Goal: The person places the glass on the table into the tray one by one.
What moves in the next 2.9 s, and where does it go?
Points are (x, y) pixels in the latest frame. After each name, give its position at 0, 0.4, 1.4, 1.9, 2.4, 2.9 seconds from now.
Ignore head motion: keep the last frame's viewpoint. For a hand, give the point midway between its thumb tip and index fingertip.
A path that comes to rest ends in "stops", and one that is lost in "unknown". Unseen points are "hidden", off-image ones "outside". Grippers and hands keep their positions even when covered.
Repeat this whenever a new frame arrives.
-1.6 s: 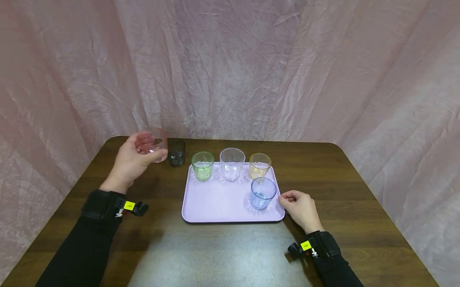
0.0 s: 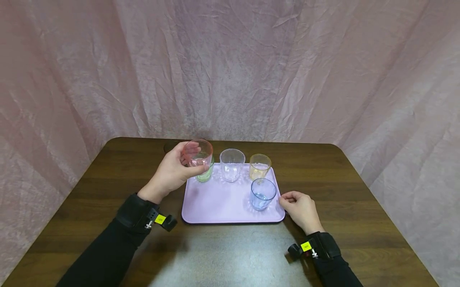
pink translucent glass: (201, 156) (209, 158) (225, 168) (228, 174) (230, 181) (232, 186)
left hand: (201, 156) (210, 159) (225, 169) (229, 175) (231, 180) (232, 186)

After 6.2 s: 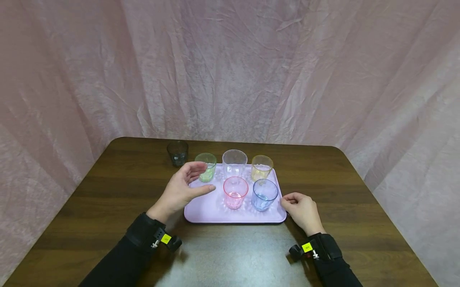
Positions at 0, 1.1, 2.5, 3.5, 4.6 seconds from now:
left hand: (207, 175) (182, 149) (169, 141) (172, 143) (178, 150)

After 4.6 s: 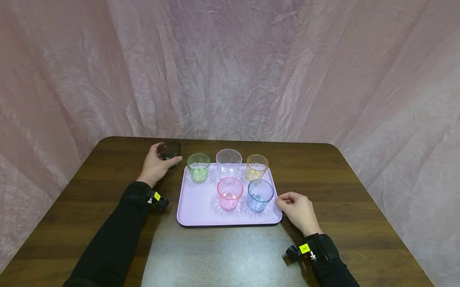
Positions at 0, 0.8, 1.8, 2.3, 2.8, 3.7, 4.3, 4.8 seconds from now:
dark gray translucent glass: (170, 154) (168, 153) (165, 149) (163, 147) (164, 145) (168, 149) (174, 156) (180, 162)
left hand: (170, 150) (168, 151) (164, 145) (165, 143) (165, 142) (172, 147) (176, 153) (182, 160)

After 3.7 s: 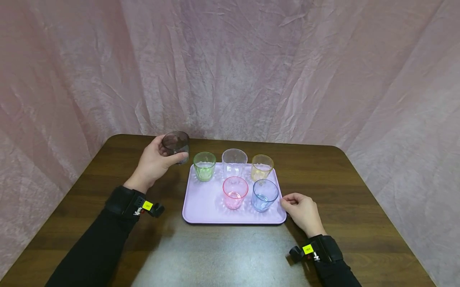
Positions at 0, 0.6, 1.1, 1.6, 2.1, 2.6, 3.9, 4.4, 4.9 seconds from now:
dark gray translucent glass: (177, 147) (182, 154) (188, 160) (196, 167) (202, 173) (203, 178) (203, 188) (202, 192) (203, 192)
left hand: (179, 146) (183, 152) (189, 158) (198, 165) (203, 172) (205, 176) (204, 188) stops

